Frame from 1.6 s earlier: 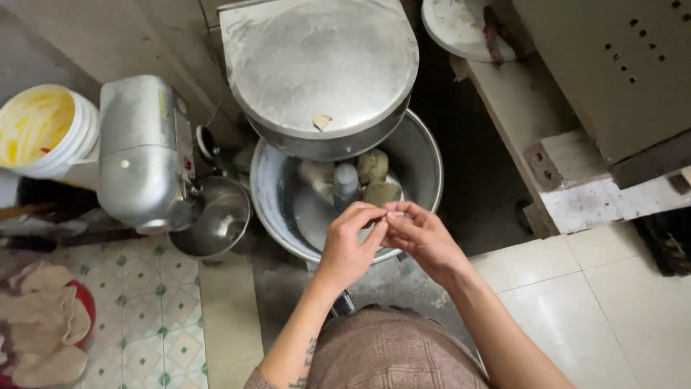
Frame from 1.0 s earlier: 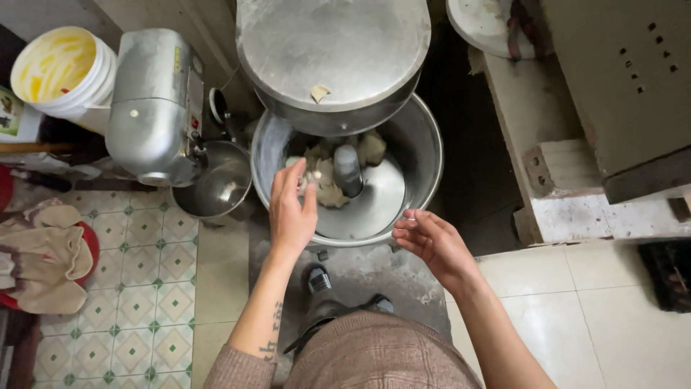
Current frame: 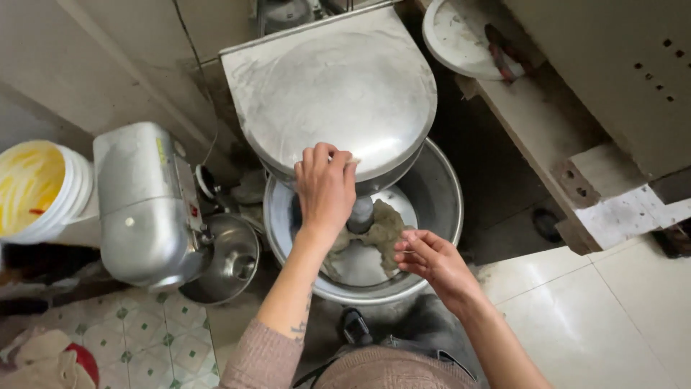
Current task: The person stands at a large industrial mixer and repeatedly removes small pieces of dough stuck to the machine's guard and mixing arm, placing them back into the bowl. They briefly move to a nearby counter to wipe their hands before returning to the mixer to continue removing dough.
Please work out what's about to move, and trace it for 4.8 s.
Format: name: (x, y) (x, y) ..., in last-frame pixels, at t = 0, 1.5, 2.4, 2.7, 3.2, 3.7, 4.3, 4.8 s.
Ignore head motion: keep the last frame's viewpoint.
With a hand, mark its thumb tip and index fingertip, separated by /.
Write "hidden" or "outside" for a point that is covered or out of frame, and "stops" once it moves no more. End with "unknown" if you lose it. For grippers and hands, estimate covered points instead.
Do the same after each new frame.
left hand: (354, 168)/(349, 160) (351, 239)/(355, 235) (387, 240)/(397, 236) (383, 237)/(390, 235) (385, 236)/(387, 238) (385, 238)/(388, 238) stops
right hand: (410, 236)/(401, 237) (397, 241)/(392, 240) (394, 237)/(390, 235) stops

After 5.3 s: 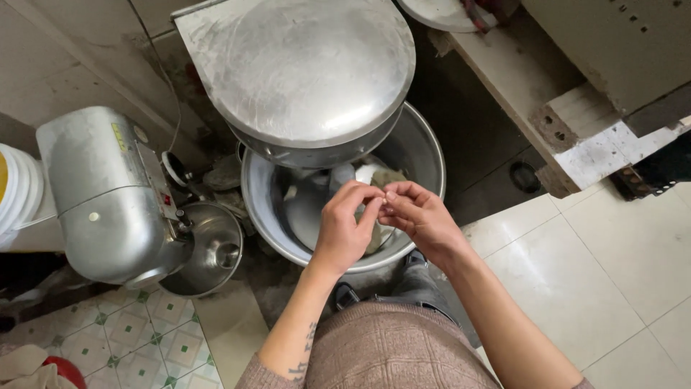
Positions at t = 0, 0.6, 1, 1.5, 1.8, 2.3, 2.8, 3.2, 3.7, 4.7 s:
small flat dough scrap: (384, 200) (383, 197) (380, 194) (382, 197) (380, 198) (374, 192) (394, 179) (399, 176) (387, 192) (376, 201)
left hand: (380, 198)/(383, 195) (378, 197)/(381, 198) (374, 195)/(376, 195) (379, 200)/(379, 197) (374, 197)/(378, 198) (372, 195)/(371, 190) (387, 179)/(391, 178) (396, 176)/(399, 175) (383, 192)/(387, 193) (374, 204)/(372, 201)
right hand: (387, 194)/(385, 190) (386, 191)/(382, 194) (380, 193)/(376, 195) (384, 194)/(382, 194) (382, 196)/(380, 196) (378, 188)/(376, 185) (393, 174)/(389, 178) (401, 175)/(396, 179) (390, 190)/(387, 188) (380, 201)/(377, 198)

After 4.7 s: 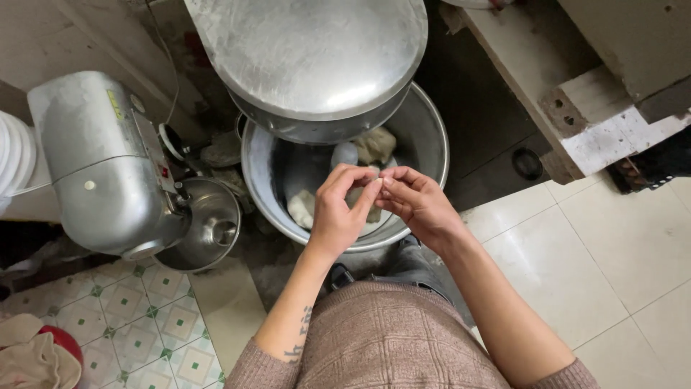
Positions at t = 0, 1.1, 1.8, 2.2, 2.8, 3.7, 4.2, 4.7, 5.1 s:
small flat dough scrap: (381, 178) (409, 189) hidden hidden hidden hidden hidden hidden hidden
left hand: (379, 180)/(377, 177) (410, 193)/(411, 186) (369, 199)/(368, 219) (369, 214)/(367, 197) (342, 219)/(343, 215) (306, 219)/(318, 225) (308, 238)/(318, 241) (319, 239)/(327, 238) (338, 222)/(344, 220)
right hand: (384, 179)/(381, 176) (407, 183)/(395, 184) (421, 184)/(408, 191) (415, 202)/(405, 207) (364, 217)/(359, 224) (351, 210)/(353, 209) (348, 210)/(340, 204) (375, 227)/(379, 225) (346, 201)/(347, 209)

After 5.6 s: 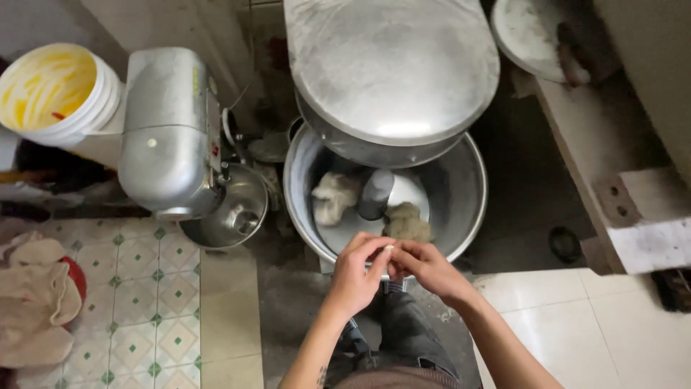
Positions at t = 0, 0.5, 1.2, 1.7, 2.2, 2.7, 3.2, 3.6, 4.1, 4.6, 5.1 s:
small pinch of pale dough: (389, 249) (399, 255) (416, 233) (430, 217) (414, 239) (417, 244) (424, 248) (426, 241) (419, 228) (417, 233) (412, 242)
left hand: (390, 251)/(395, 240) (396, 252)/(404, 248) (369, 226)/(366, 226) (403, 216)/(408, 204) (415, 228)/(419, 228) (416, 247)/(421, 238) (418, 249)/(423, 247) (421, 241)/(426, 241) (414, 229)/(417, 228) (416, 238)/(416, 233) (408, 249)/(411, 244)
right hand: (386, 249)/(382, 262) (395, 257)/(395, 252) (422, 226)/(415, 236) (434, 216)/(430, 214) (415, 236)/(412, 234) (418, 247)/(416, 242) (427, 248)/(423, 245) (429, 239)/(424, 239) (422, 225)/(415, 224) (421, 228)/(416, 223) (416, 239)/(413, 238)

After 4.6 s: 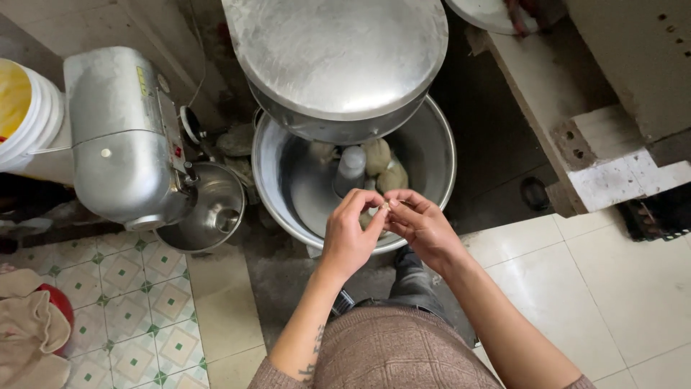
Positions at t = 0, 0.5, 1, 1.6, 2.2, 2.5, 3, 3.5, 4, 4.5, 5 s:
right hand: (390, 200)/(385, 196) (386, 211)/(384, 210) (387, 209)/(384, 211) (398, 207)/(394, 203) (394, 200)/(388, 205) (389, 203)/(386, 201) (392, 204)/(388, 208) (395, 207)/(390, 210) (395, 205)/(391, 206) (391, 205)/(387, 206) (391, 204)/(385, 203)

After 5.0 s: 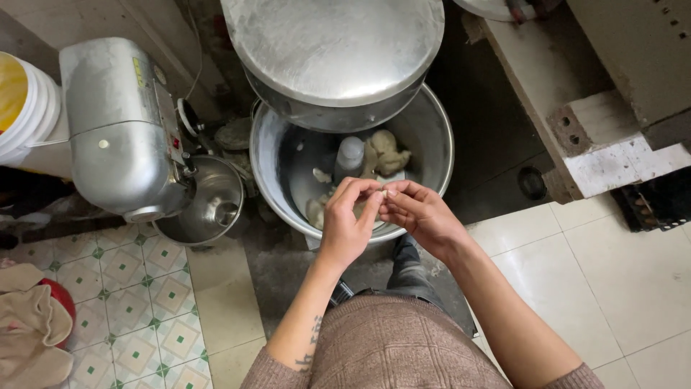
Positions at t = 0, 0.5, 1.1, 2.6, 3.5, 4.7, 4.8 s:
small pinch of pale dough: (383, 192) (387, 195) (388, 196) (372, 223) hidden hidden hidden
left hand: (378, 192)/(379, 189) (383, 196)/(384, 194) (382, 195)/(385, 194) (375, 228)/(377, 212) (314, 184)/(319, 202) (310, 210)/(307, 187) (292, 205)/(310, 189)
right hand: (388, 191)/(383, 190) (388, 193)/(384, 192) (391, 193)/(383, 193) (374, 218)/(368, 209) (389, 210)/(381, 216) (308, 220)/(305, 196) (313, 219)/(307, 195)

